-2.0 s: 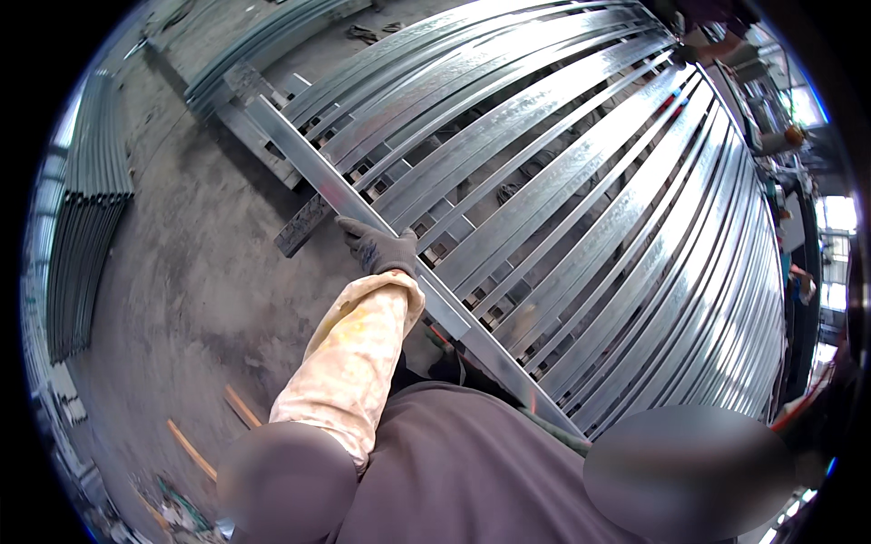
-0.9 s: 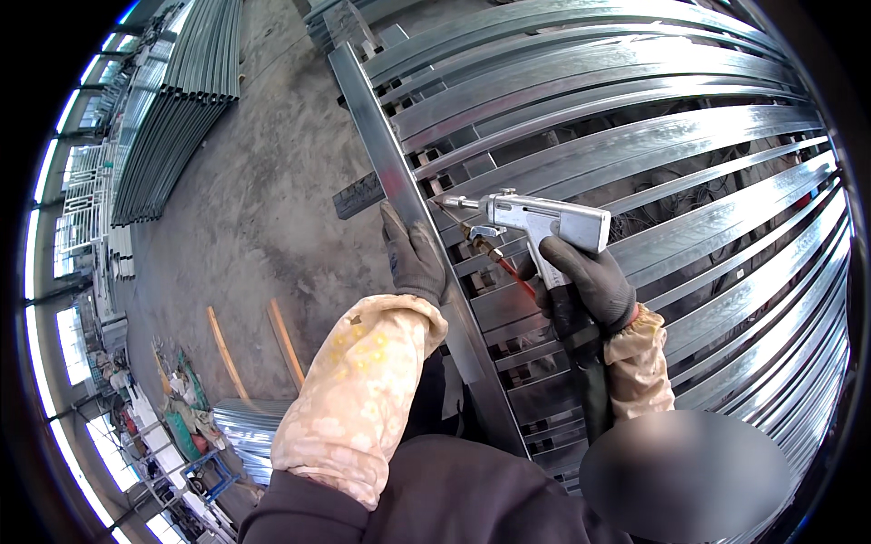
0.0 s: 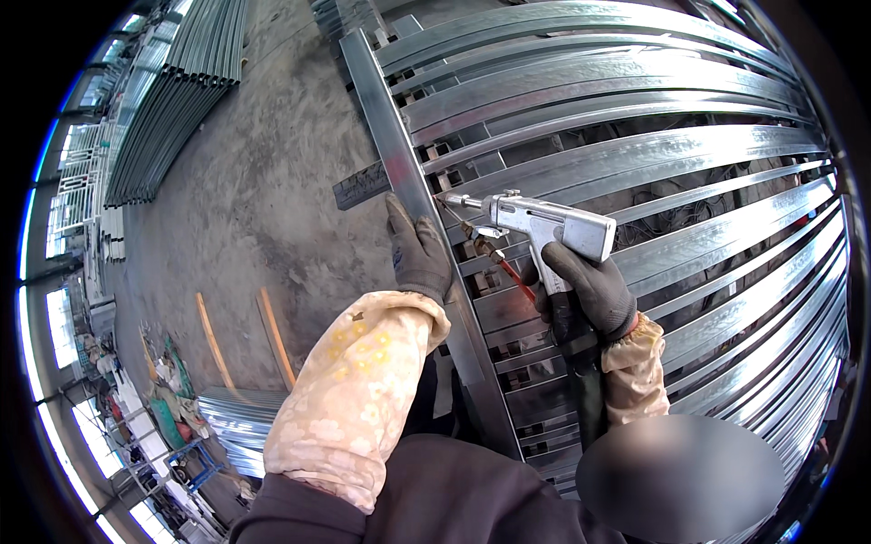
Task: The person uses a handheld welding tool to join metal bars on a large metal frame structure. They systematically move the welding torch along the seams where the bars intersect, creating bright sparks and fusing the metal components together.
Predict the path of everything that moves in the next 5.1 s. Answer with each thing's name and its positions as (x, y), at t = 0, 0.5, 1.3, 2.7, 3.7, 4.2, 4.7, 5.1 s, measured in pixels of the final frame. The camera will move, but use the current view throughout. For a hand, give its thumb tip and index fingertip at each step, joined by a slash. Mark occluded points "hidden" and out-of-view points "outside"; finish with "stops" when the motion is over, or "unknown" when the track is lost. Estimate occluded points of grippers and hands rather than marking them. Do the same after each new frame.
silver handheld laser welding gun: (547, 227) (544, 229) (544, 233) (549, 248) (552, 257) (554, 262) (555, 266) (556, 271)
right hand: (549, 243)/(534, 260) (542, 246)/(529, 253) (542, 256)/(530, 253) (548, 273)/(534, 273) (548, 284)/(538, 281) (550, 289)/(539, 293) (552, 296)/(541, 298) (553, 299)/(540, 291)

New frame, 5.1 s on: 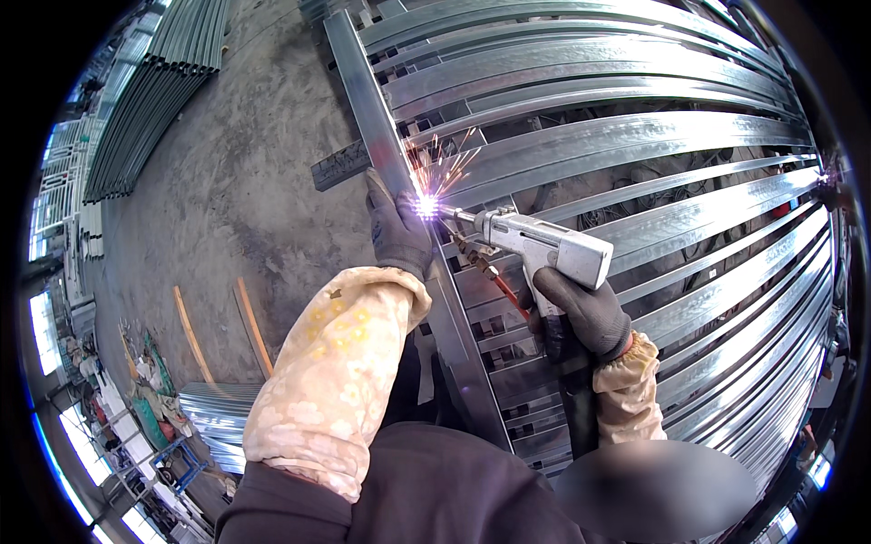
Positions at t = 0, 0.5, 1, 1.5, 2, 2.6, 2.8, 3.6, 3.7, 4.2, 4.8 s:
silver handheld laser welding gun: (540, 245) (542, 253) (544, 258) (545, 266) (579, 298) (614, 297) (604, 301) (560, 287) stops
left hand: (400, 193)/(370, 171) (403, 191)/(368, 171) (400, 191)/(370, 169) (399, 193)/(368, 169) (397, 190)/(366, 169) (457, 257)/(381, 200) (453, 252)/(377, 202) (443, 263)/(381, 208) (437, 262)/(394, 226) (418, 248)/(399, 213) (417, 251)/(387, 216)
right hand: (538, 273)/(524, 266) (539, 280)/(525, 264) (540, 286)/(526, 272) (542, 294)/(531, 270) (576, 329)/(567, 292) (612, 327)/(596, 307) (602, 332)/(585, 308) (561, 313)/(541, 303) (559, 313)/(542, 304) (554, 316)/(537, 302) (554, 317)/(537, 296)

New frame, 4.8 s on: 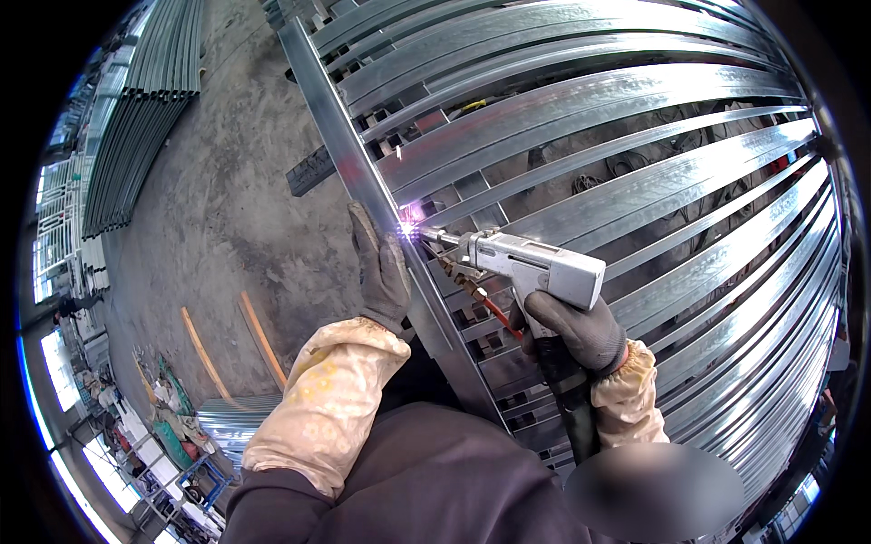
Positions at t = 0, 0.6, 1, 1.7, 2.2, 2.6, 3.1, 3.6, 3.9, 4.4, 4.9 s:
silver handheld laser welding gun: (531, 265) (532, 270) (534, 274) (538, 280) (573, 289) (610, 314) (559, 305) (549, 306) (545, 307) (543, 310) (547, 315)
left hand: (390, 243)/(356, 211) (389, 244)/(352, 212) (389, 242)/(354, 210) (389, 238)/(359, 207) (414, 249)/(362, 209) (462, 309)/(396, 245) (459, 305)/(396, 242) (462, 308)/(394, 245) (456, 307)/(392, 243) (409, 293)/(377, 253) (406, 289)/(374, 254)
right hand: (530, 296)/(513, 275) (530, 303)/(514, 277) (533, 305)/(516, 299) (538, 311)/(519, 302) (573, 322)/(558, 297) (606, 347)/(588, 335) (560, 337)/(547, 316) (549, 335)/(532, 324) (542, 341)/(530, 313) (541, 345)/(529, 336) (540, 350)/(529, 343)

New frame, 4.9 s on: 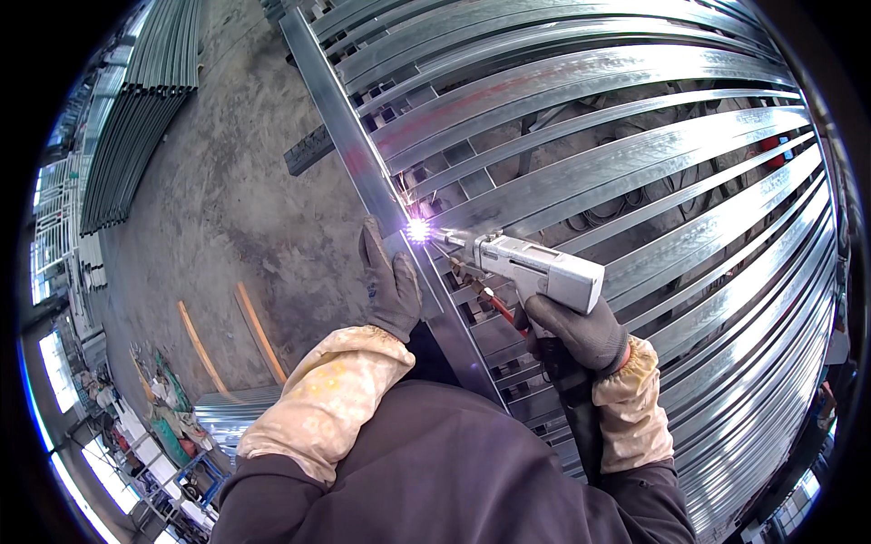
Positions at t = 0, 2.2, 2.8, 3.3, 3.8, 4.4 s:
silver handheld laser welding gun: (535, 269) (541, 289) (543, 294) (545, 299) (547, 305) (551, 312)
right hand: (530, 302)/(518, 300) (534, 321)/(521, 302) (536, 327)/(525, 314) (540, 334)/(528, 319) (542, 340)/(530, 324) (544, 347)/(532, 329)

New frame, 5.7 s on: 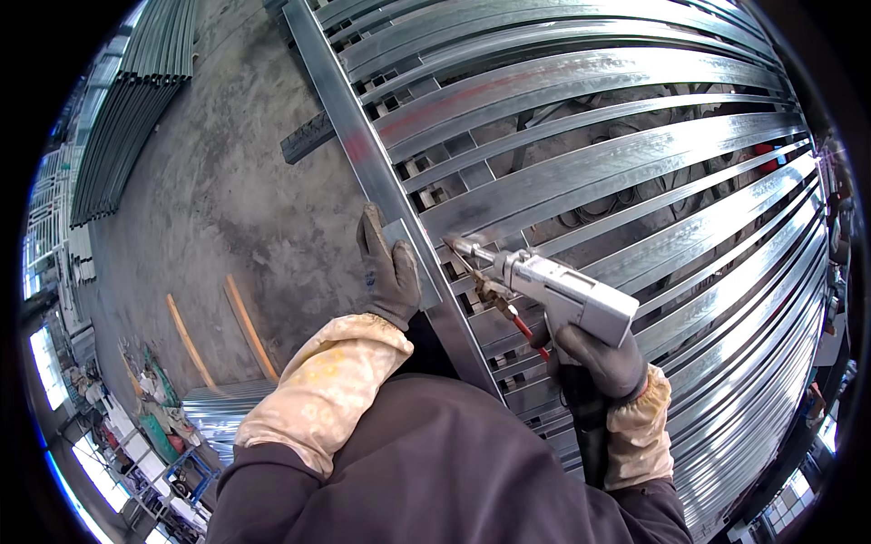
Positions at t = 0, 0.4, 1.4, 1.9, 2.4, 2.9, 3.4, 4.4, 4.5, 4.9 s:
silver handheld laser welding gun: (562, 292) (535, 254) (540, 256) (535, 257) (637, 334) (591, 341) (567, 325) (568, 327) stops
small flat metal guide plate: (415, 265) (414, 262) (413, 262) (410, 262) (415, 263) (406, 248) stops
left hand: (399, 247)/(368, 208) (400, 248)/(369, 209) (400, 248)/(370, 209) (404, 247)/(368, 210) (409, 239)/(375, 202) (393, 218)/(366, 207) stops
right hand: (560, 332)/(547, 291) (531, 288)/(519, 283) (534, 291)/(523, 273) (530, 290)/(519, 287) (632, 368)/(608, 363) (592, 366)/(571, 353) (570, 345)/(548, 340) (565, 351)/(548, 348) (566, 351)/(548, 347) (567, 357)/(551, 355)

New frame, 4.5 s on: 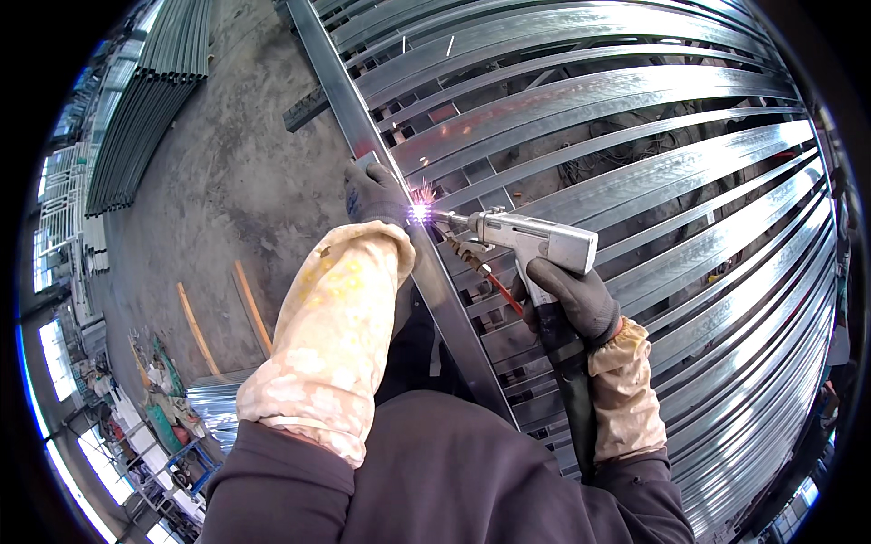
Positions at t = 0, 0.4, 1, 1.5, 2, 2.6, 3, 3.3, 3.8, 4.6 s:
silver handheld laser welding gun: (535, 241) (536, 245) (538, 253) (578, 292) (613, 283) (637, 298) (611, 293) (569, 283) (551, 275) (542, 279)
left hand: (370, 166)/(357, 169) (369, 167)/(357, 169) (370, 166)/(356, 166) (371, 167)/(359, 168) (374, 166)/(345, 160) (466, 283)/(452, 204) (463, 281)/(414, 213) (467, 280)/(398, 223) stops
right hand: (531, 262)/(517, 267) (534, 269)/(521, 274) (538, 276)/(523, 258) (574, 318)/(560, 292) (612, 312)/(594, 288) (635, 327)/(617, 317) (608, 319)/(589, 299) (571, 307)/(551, 295) (550, 293)/(533, 287) (539, 303)/(527, 299)

